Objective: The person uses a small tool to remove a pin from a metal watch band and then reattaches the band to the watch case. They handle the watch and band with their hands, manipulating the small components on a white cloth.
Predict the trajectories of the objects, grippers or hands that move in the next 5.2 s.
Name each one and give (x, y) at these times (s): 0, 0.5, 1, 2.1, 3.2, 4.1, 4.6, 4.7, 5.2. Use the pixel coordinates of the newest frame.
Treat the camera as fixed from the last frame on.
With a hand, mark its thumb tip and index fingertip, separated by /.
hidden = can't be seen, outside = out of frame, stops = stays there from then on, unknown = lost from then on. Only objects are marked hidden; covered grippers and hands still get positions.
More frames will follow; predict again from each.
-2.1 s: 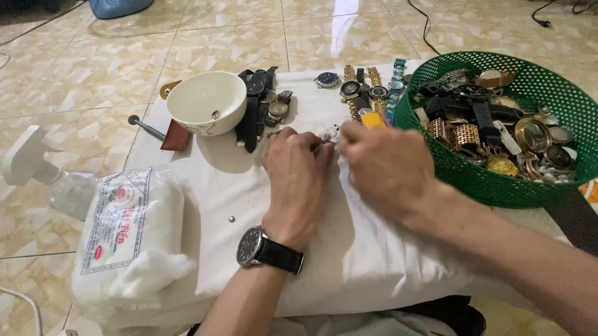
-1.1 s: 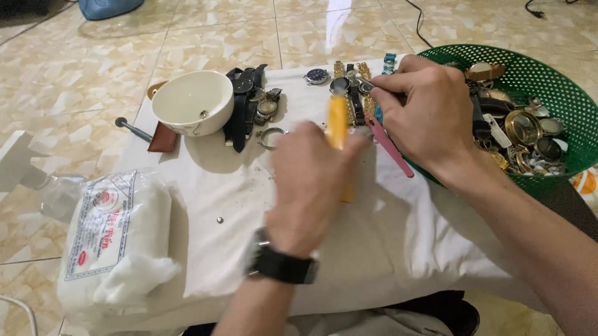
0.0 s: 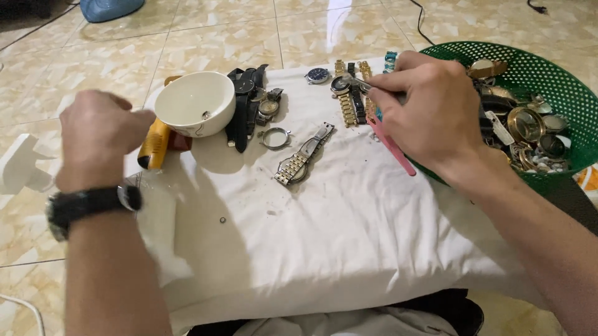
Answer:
thin pink tool: (391, 147) (389, 141) (374, 120) (184, 150) (175, 142) stops
silver watch with metal link band: (304, 156) (304, 156) (304, 156) (304, 156) (311, 142) (312, 142) (319, 136) (311, 122) (299, 144)
small metal tweezers: (369, 88) (383, 87) (379, 87) (364, 107) (340, 132) (341, 134) (348, 121) (347, 116) (343, 132)
left hand: (147, 124)/(129, 118) (387, 139)/(365, 141) (384, 141)/(364, 136) (160, 108)/(159, 78) (318, 143)/(314, 145) (321, 144)/(313, 144) (318, 116)/(314, 113) (321, 110)/(313, 100) (309, 144)/(305, 139)
right hand: (378, 87)/(370, 78) (390, 89)/(387, 80) (389, 89)/(382, 83) (367, 106)/(358, 105) (350, 135)/(345, 141) (351, 139)/(342, 148) (352, 125)/(347, 129) (353, 124)/(345, 124) (349, 138)/(339, 136)

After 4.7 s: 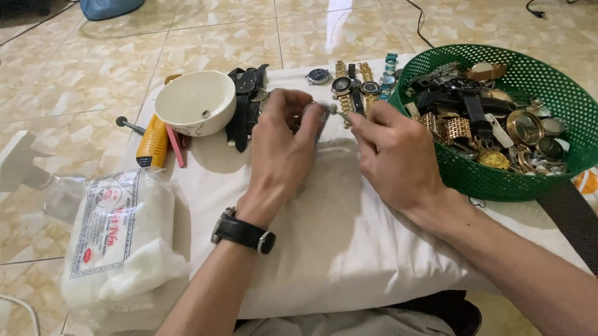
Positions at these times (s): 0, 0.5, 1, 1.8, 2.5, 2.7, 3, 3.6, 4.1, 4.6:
silver watch with metal link band: (310, 121) (299, 144) (305, 144) (312, 141) (310, 140) (310, 141) (311, 141) (304, 145) stops
small metal tweezers: (347, 117) (342, 132) (334, 140) (346, 126) (331, 140) (334, 141) (335, 142) (321, 140) (323, 145) (320, 154)
left hand: (320, 110)/(312, 100) (308, 144)/(304, 139) (307, 152)/(301, 142) (305, 149)/(304, 142) (310, 146)/(304, 146) (310, 147)/(304, 145) (309, 146)/(305, 145) (305, 157)/(289, 152) (302, 159)/(295, 154) (305, 156)/(298, 156)
right hand: (352, 124)/(344, 125) (348, 138)/(338, 137) (341, 141)/(336, 149) (357, 134)/(350, 132) (344, 145)/(338, 154) (344, 141)/(342, 156) (344, 148)/(341, 155) (333, 144)/(326, 151) (333, 153)/(326, 153) (336, 159)/(326, 160)

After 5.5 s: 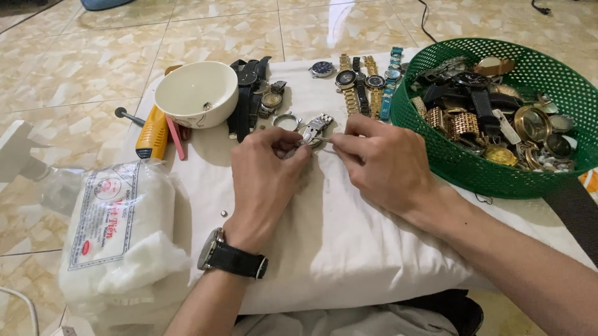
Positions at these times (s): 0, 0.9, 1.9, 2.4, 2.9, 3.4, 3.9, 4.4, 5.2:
right hand: (333, 143)/(329, 146) (333, 144)/(327, 152) (333, 142)/(332, 151) (333, 144)/(334, 156) (335, 146)/(332, 153) (337, 139)/(336, 154) (338, 136)/(343, 151) stops

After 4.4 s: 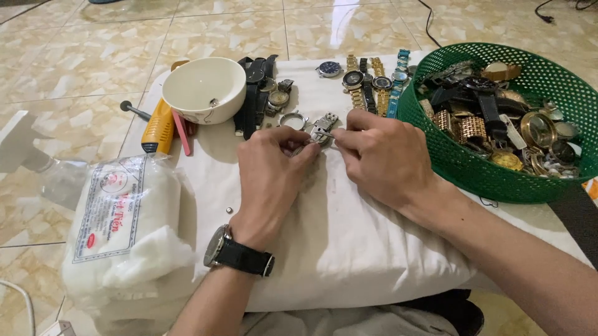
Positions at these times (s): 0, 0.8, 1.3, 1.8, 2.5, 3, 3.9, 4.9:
small metal tweezers: (333, 136) (335, 136) (333, 138) (334, 137) (340, 137) (341, 139) (349, 144) (347, 133)
right hand: (338, 133)/(343, 151) (344, 136)/(345, 150) (337, 139)/(340, 152) (341, 139)/(338, 147) (347, 140)/(340, 144) (345, 140)/(342, 146) (348, 146)/(339, 140) (352, 139)/(346, 137)

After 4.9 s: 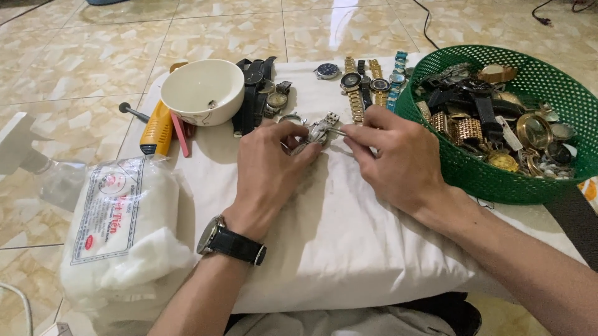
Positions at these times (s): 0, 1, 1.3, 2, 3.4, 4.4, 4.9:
small metal tweezers: (344, 133) (335, 138) (339, 139) (333, 133) stops
right hand: (348, 140)/(343, 137) (340, 141)/(338, 144) (341, 141)/(335, 136) (343, 137)/(340, 142) (339, 144)/(339, 150) (343, 136)/(341, 145) (346, 138)/(346, 145)

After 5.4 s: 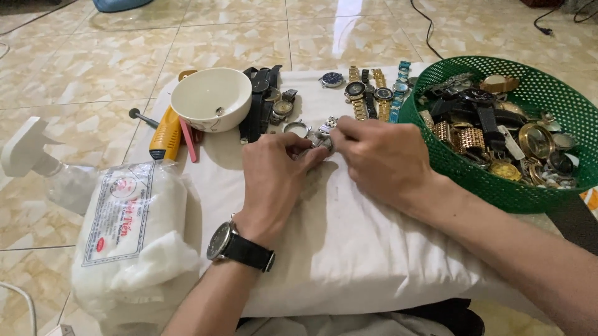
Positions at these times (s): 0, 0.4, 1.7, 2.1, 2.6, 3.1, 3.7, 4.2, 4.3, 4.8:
small metal tweezers: (331, 136) (333, 136) (336, 136) (333, 139) (329, 143) (331, 149) (331, 145) (332, 140) (333, 137) (329, 145)
left hand: (328, 151)/(312, 145) (325, 150)/(313, 145) (317, 155)/(309, 146) stops
right hand: (345, 139)/(345, 145) (350, 134)/(345, 145) (346, 142)/(346, 143) (342, 142)/(344, 150) (342, 153)/(339, 152) (342, 156)/(335, 153) (340, 149)/(336, 149) (347, 138)/(342, 145) (344, 134)/(343, 143) (339, 152)/(341, 154)

